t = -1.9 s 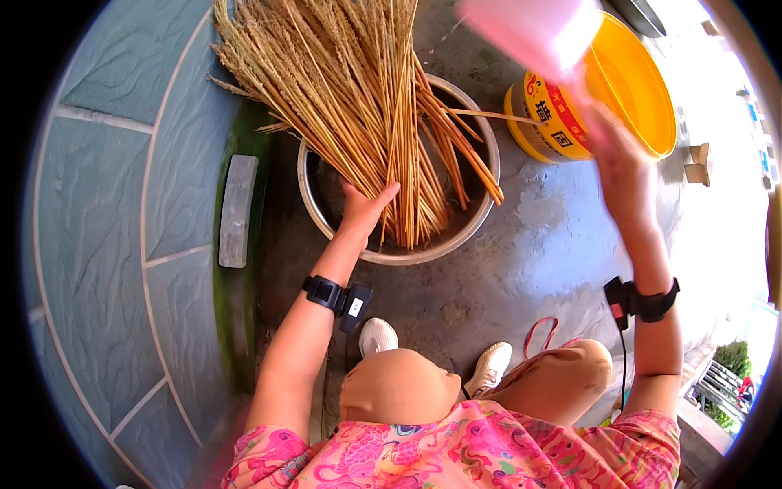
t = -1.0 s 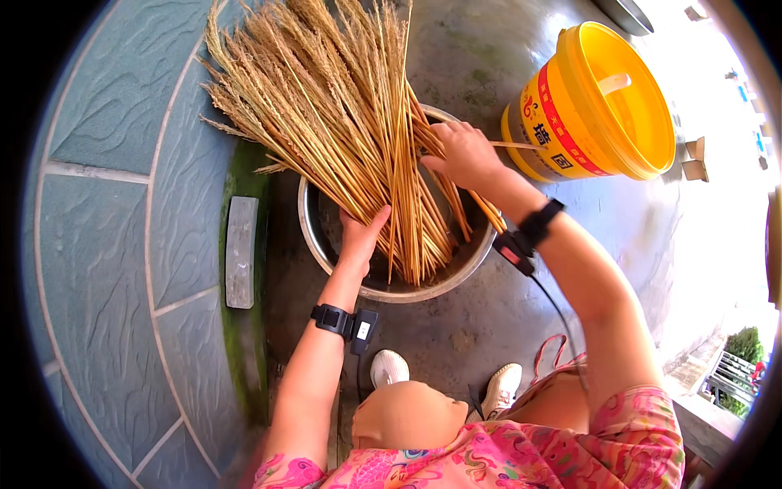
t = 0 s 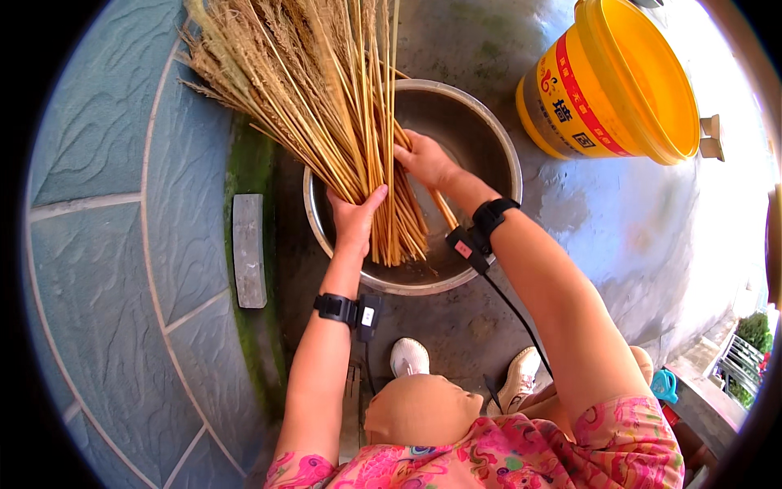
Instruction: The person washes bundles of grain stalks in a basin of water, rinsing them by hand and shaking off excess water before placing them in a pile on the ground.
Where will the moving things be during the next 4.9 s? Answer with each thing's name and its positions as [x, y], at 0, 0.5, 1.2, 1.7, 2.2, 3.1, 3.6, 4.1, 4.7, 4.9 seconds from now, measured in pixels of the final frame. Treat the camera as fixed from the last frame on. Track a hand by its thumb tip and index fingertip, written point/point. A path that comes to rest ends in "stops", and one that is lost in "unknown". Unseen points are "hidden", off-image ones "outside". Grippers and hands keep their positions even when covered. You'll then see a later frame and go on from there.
large bundle of grain stalks: [330, 110] [339, 132] [343, 121] [351, 130] [351, 119] [334, 119] [303, 125] [306, 134] [309, 125] [312, 133]
smaller bundle of grain stalks: hidden hidden hidden hidden hidden hidden [443, 99] [531, 115] [510, 129] [515, 142]
left hand: [383, 188]/[341, 174] [384, 195]/[367, 176] [374, 233]/[362, 210] [388, 209]/[361, 192] [396, 197]/[345, 187] [371, 165]/[344, 162] [363, 177]/[342, 159] [357, 177]/[332, 160] [354, 172]/[334, 159] [351, 174]/[337, 163]
right hand: [389, 149]/[390, 140] [432, 174]/[440, 171] [382, 103]/[408, 125] [443, 161]/[446, 156] [434, 164]/[464, 135] [370, 174]/[388, 138] [439, 142]/[446, 114] [548, 200]/[565, 170] [518, 202]/[529, 194] [513, 211]/[523, 209]

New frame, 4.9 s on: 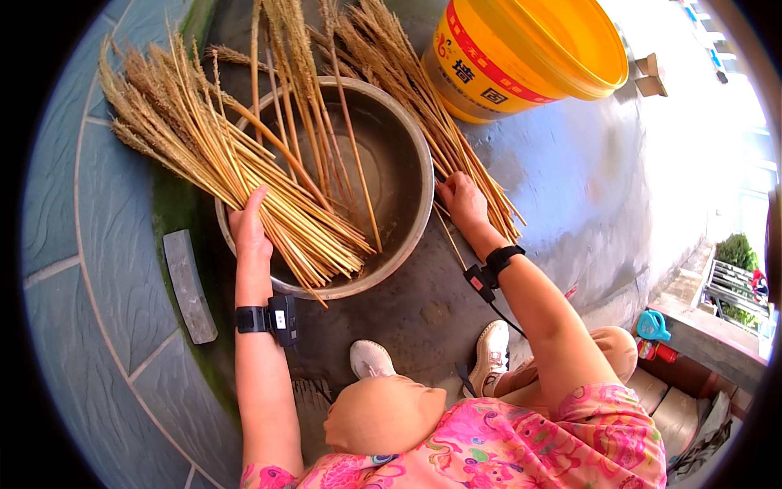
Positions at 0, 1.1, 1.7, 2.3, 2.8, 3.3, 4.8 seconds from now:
smaller bundle of grain stalks: [428, 116] [428, 133] [424, 104] [415, 107] stops
handful of loose grain stalks: [305, 98] [305, 98] [305, 98] [305, 98] [305, 98] [305, 98] [380, 14]
left hand: [262, 188]/[250, 179] [261, 183]/[256, 177] [268, 182]/[258, 175] [269, 185]/[253, 177] [273, 168]/[257, 169] [270, 185]/[253, 174] [275, 177]/[256, 173]
right hand: [439, 187]/[451, 183] [437, 213]/[451, 206] [475, 174]/[481, 171] [349, 140]/[348, 136] [281, 217]/[275, 181] [321, 103]/[332, 101] [364, 32]/[387, 21]

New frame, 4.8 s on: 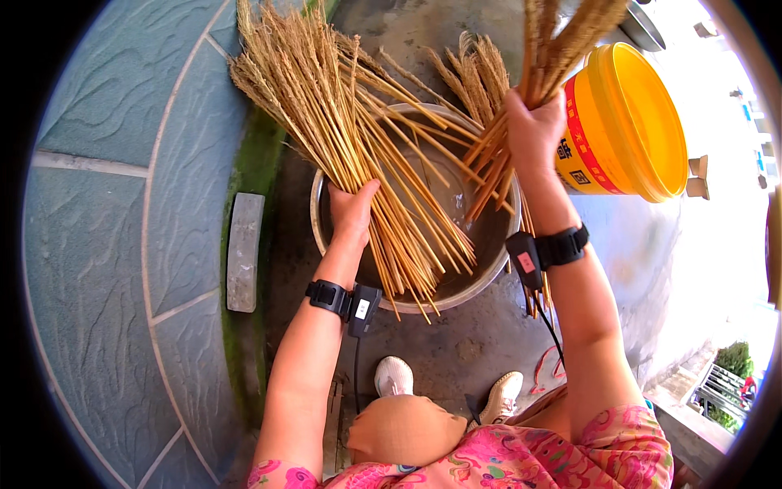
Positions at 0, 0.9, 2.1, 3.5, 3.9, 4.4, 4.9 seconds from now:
large bundle of grain stalks: [330, 134] [334, 136] [329, 135] [370, 101] [369, 122] stops
handful of loose grain stalks: [538, 86] [518, 139] hidden hidden hidden hidden hidden
left hand: [375, 181]/[352, 169] [370, 178]/[355, 165] [364, 181]/[350, 167] [372, 138]/[357, 123] [395, 227]/[348, 199] [369, 180]/[364, 197] [402, 184]/[353, 168]
right hand: [513, 91]/[531, 89] [556, 191]/[571, 176] [550, 188]/[544, 193] [410, 169]/[415, 123] [413, 182]/[432, 161] [413, 179]/[441, 162] [397, 215]/[416, 171]

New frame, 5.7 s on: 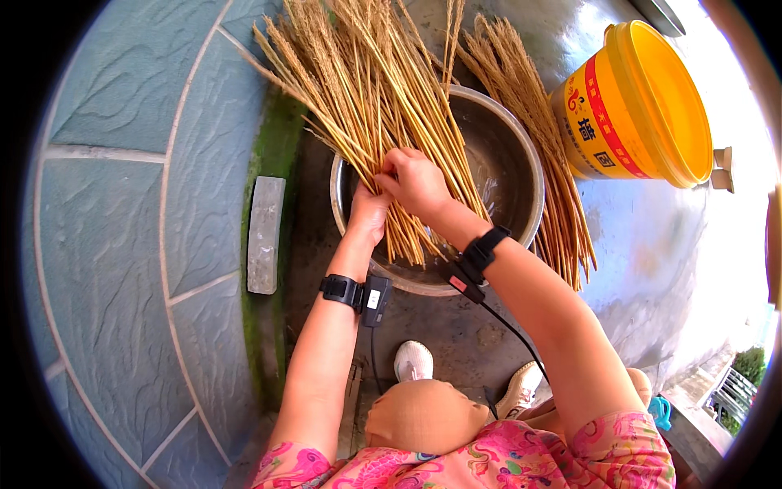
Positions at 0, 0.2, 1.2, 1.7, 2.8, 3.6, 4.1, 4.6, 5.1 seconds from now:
large bundle of grain stalks: [373, 110] [372, 115] [371, 127] [370, 125] [378, 128] [384, 126] [376, 114] [366, 107] [360, 113]
left hand: [399, 181]/[388, 165] [400, 188]/[386, 167] [381, 188]/[382, 177] [385, 186]/[386, 173] [380, 185]/[373, 169] [389, 185]/[374, 171] [394, 170]/[389, 165] [396, 165]/[404, 171] [396, 176]/[409, 175]
right hand: [383, 176]/[392, 170] [394, 156]/[399, 154] [444, 153]/[452, 130] [402, 167]/[411, 163] [527, 176]/[530, 176] [490, 178]/[508, 160] [417, 167]/[427, 151] [410, 162]/[415, 164] [406, 173]/[421, 159]

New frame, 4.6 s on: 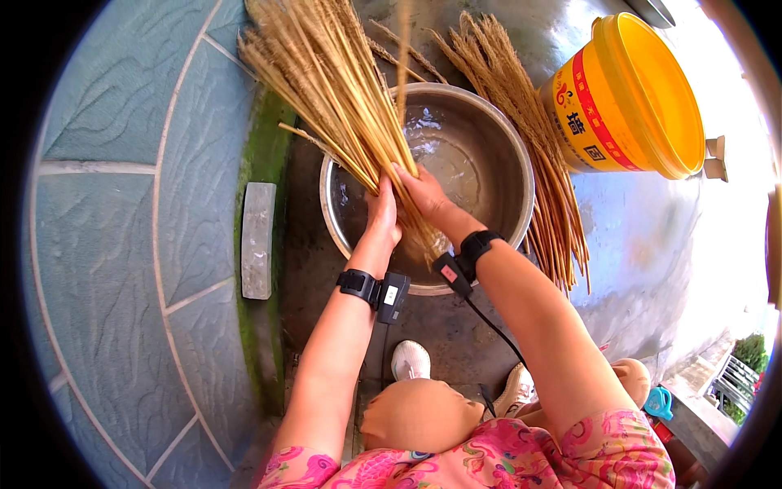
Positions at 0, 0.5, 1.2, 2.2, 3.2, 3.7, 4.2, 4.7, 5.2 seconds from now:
large bundle of grain stalks: [348, 110] [343, 117] [343, 116] [351, 122] [376, 127] [370, 128] [375, 112] [371, 115] [356, 120]
left hand: [381, 167]/[390, 172] [381, 178]/[394, 176] [384, 196]/[414, 201] [372, 190]/[367, 190] [378, 163]/[375, 159] [361, 161]/[355, 152] [390, 159]/[380, 151] [377, 156]/[374, 156] [375, 160]/[388, 162]
right hand: [394, 163]/[400, 165] [391, 174]/[406, 159] [391, 196]/[411, 180] [414, 180]/[435, 175] [429, 147]/[427, 139] [418, 138]/[425, 119] [407, 152]/[411, 149] [406, 149]/[405, 154] [378, 172]/[408, 150]

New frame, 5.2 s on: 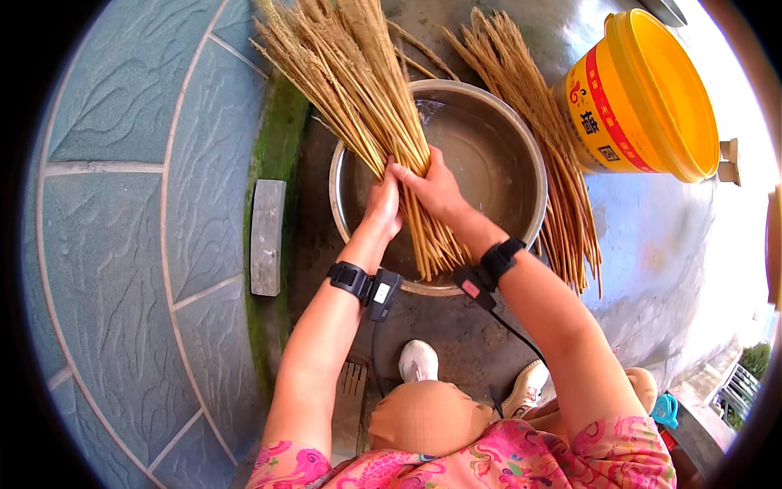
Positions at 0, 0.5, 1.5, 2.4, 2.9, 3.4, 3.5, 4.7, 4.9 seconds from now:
large bundle of grain stalks: [373, 116] [376, 121] [379, 119] [382, 99] [390, 123] [381, 107] [381, 106] [385, 102] [396, 73]
left hand: [391, 157]/[404, 159] [406, 193]/[403, 192] [438, 199]/[411, 197] [407, 161]/[397, 156] [399, 195]/[390, 174] [396, 142]/[389, 139] [394, 150]/[387, 145] [417, 154]/[412, 138] [419, 138]/[408, 109]
right hand: [394, 169]/[425, 147] [419, 181]/[437, 179] [431, 165]/[438, 167] [413, 189]/[429, 161] [449, 175]/[459, 152] [404, 169]/[425, 141] [415, 167]/[430, 139] [400, 196]/[413, 145] [367, 187]/[392, 119]

